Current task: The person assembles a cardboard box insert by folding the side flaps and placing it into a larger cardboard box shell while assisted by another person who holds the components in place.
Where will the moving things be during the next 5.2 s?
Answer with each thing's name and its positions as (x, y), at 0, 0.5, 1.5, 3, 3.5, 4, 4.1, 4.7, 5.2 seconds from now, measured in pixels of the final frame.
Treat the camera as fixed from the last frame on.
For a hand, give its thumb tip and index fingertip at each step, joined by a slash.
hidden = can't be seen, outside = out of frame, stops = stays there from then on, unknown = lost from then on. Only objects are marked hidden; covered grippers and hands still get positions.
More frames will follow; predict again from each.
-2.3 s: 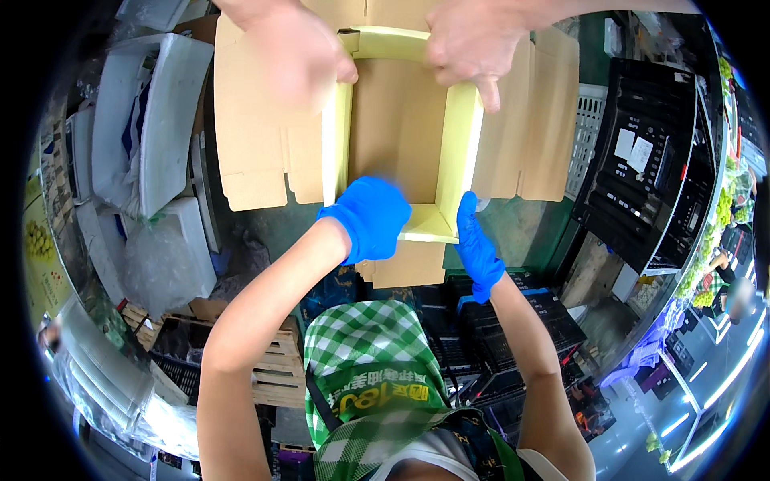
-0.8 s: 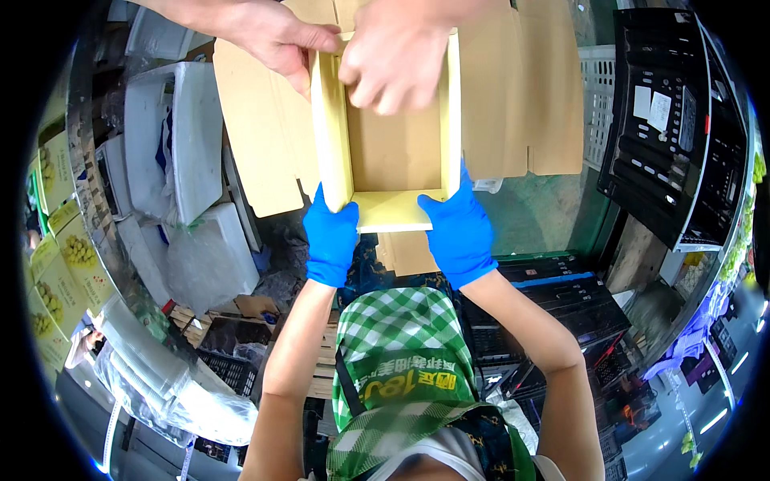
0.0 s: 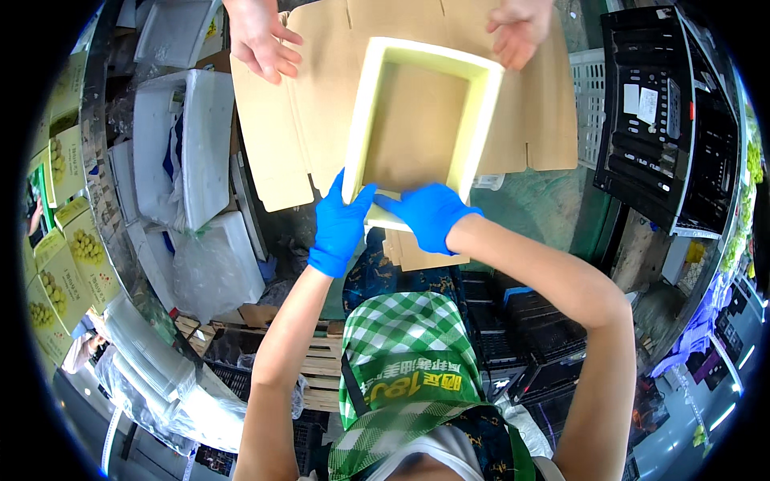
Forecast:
yellow and brown cardboard box: (419, 132) (401, 128) (384, 129) (389, 94) (391, 98) (384, 93) (385, 94) (339, 75) hidden
yellow and brown cardboard box: (325, 114) (325, 114) (325, 114) (325, 114) (325, 114) (325, 114) (325, 114) (325, 114) (414, 107)
left hand: (369, 189)/(351, 165) (348, 188)/(348, 175) (379, 207)/(345, 175) (367, 181)/(336, 151) (269, 221)/(267, 199) (287, 230)/(288, 213) (294, 233)/(296, 215) (338, 208)/(334, 188) (264, 140)/(236, 142)
right hand: (423, 230)/(382, 201) (434, 211)/(381, 200) (423, 200)/(388, 194) (387, 183)/(376, 171) (396, 179)/(387, 172) (391, 173)/(382, 166) (393, 172)/(382, 164) (455, 215)/(464, 194) (556, 104)/(583, 107)

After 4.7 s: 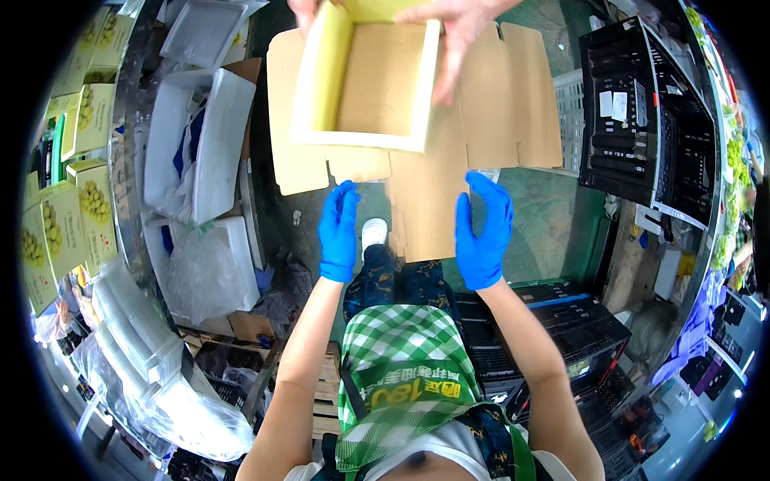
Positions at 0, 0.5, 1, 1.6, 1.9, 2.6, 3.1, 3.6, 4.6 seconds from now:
yellow and brown cardboard box: (439, 132) (426, 111) (418, 134) (412, 126) (407, 132) (415, 138) (413, 134) (424, 120) (437, 106)
left hand: (352, 200)/(349, 183) (287, 137)/(258, 138) (263, 154)/(265, 153) (335, 136)/(302, 119) (344, 135)/(308, 126) (373, 203)/(387, 172) (394, 153)/(387, 134) (430, 152)/(406, 140) (452, 157)/(414, 154)
right hand: (462, 198)/(470, 179) (545, 121)/(568, 124) (554, 146)/(546, 155) (475, 124)/(492, 113) (468, 126)/(479, 117) (457, 176)/(441, 150) (427, 159)/(436, 149) (430, 147)/(432, 111) (469, 197)/(451, 201)

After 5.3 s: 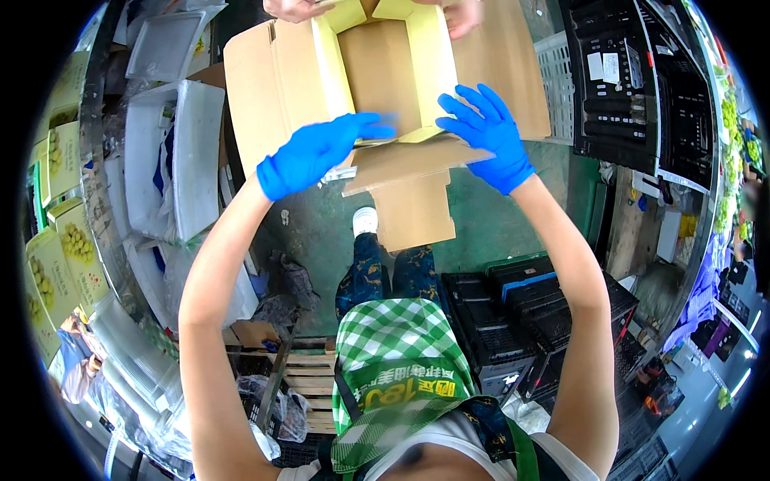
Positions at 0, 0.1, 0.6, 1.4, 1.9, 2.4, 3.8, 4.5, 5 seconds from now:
yellow and brown cardboard box: (385, 84) (385, 79) (382, 77) (369, 75) (366, 95) (370, 89) (379, 81) (365, 87) (361, 83)
left hand: (365, 146)/(385, 125) (354, 172)/(370, 135) (373, 144)/(352, 110) (382, 155)/(372, 147) (380, 186)/(411, 146) (377, 187)/(422, 154) (368, 171)/(342, 116) (349, 177)/(344, 169) (355, 164)/(357, 137)
right hand: (456, 135)/(440, 119) (445, 132)/(446, 123) (422, 110)/(431, 92) (406, 148)/(395, 134) (429, 164)/(435, 136) (418, 160)/(427, 115) (428, 161)/(426, 146) (405, 151)/(409, 140) (383, 157)/(402, 143)

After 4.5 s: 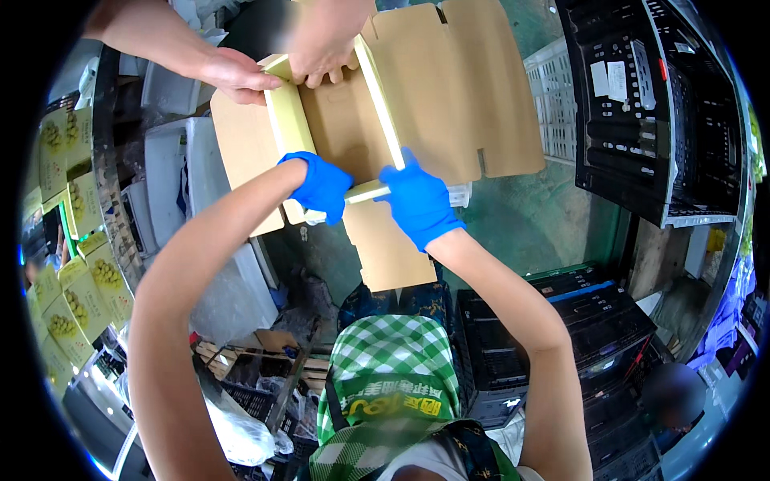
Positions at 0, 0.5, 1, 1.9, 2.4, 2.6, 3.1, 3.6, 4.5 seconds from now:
yellow and brown cardboard box: (433, 108) (433, 108) (433, 108) (433, 108) (433, 108) (433, 108) (369, 117) (365, 146) (365, 135)
left hand: (330, 219)/(329, 208) (333, 208)/(335, 180) (218, 187)/(231, 170) (294, 150)/(315, 133) (291, 153)/(314, 135) (270, 185)/(278, 164) (254, 182)/(236, 180) (221, 198)/(224, 186) (310, 163)/(271, 153)
right hand: (384, 189)/(388, 178) (361, 198)/(381, 182) (364, 210)/(382, 186) (421, 193)/(429, 125) (429, 200)/(424, 144) (434, 189)/(440, 158) (511, 116)/(549, 112) (543, 136)/(535, 140) (434, 126)/(458, 118)

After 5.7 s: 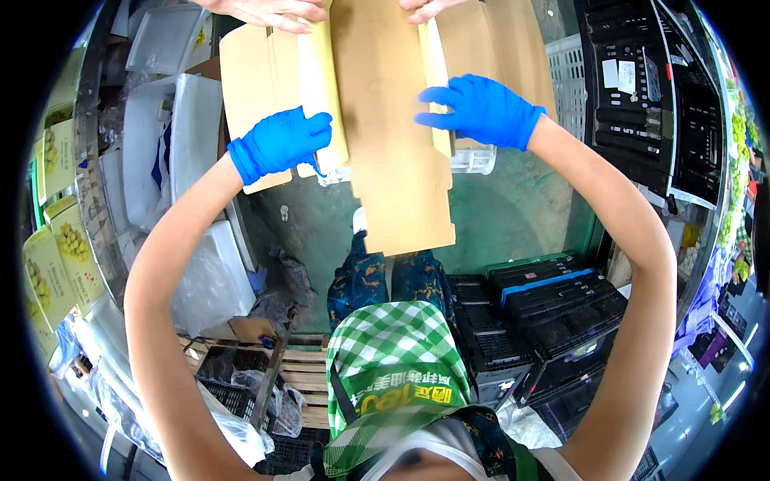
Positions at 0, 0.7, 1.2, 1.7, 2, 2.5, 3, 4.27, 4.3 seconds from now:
yellow and brown cardboard box: (383, 90) (374, 86) (378, 82) (377, 72) (373, 70) (367, 61) (366, 61) (364, 54) (363, 53)
left hand: (307, 154)/(322, 131) (371, 121)/(374, 96) (392, 115)/(358, 114) (394, 121)/(358, 122) (386, 119)/(358, 118) (340, 138)/(341, 111) (346, 107)/(339, 80) (354, 132)/(357, 130) (353, 133)/(356, 132)
right hand: (458, 126)/(424, 119) (404, 112)/(390, 85) (420, 201)/(438, 182) (432, 155)/(425, 135) (442, 132)/(432, 92) (411, 107)/(416, 77) (405, 91)/(400, 58) (404, 124)/(384, 90) (412, 125)/(403, 83)

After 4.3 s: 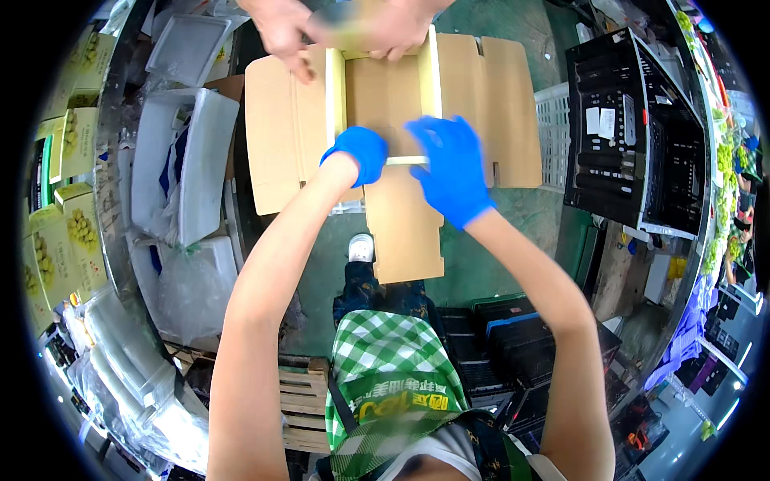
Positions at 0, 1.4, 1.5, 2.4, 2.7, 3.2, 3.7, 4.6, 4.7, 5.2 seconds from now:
yellow and brown cardboard box: (383, 96) (398, 105) (398, 106) (387, 106) (385, 108) (386, 110) (396, 113) (390, 119) (391, 119) (377, 113)
left hand: (366, 166)/(368, 165) (391, 183)/(426, 167) (394, 183)/(428, 168) (313, 157)/(311, 125) (335, 163)/(330, 156) (337, 169)/(333, 159) (329, 126)/(333, 116) (333, 169)/(331, 156) (334, 170)/(328, 155) (327, 174)/(321, 159)
right hand: (420, 165)/(416, 129) (514, 119)/(510, 103) (525, 110)/(514, 93) (414, 166)/(439, 130) (417, 164)/(430, 121) (392, 189)/(355, 178) (401, 186)/(370, 181) (407, 174)/(417, 138) (435, 163)/(451, 132) (448, 159)/(422, 153)

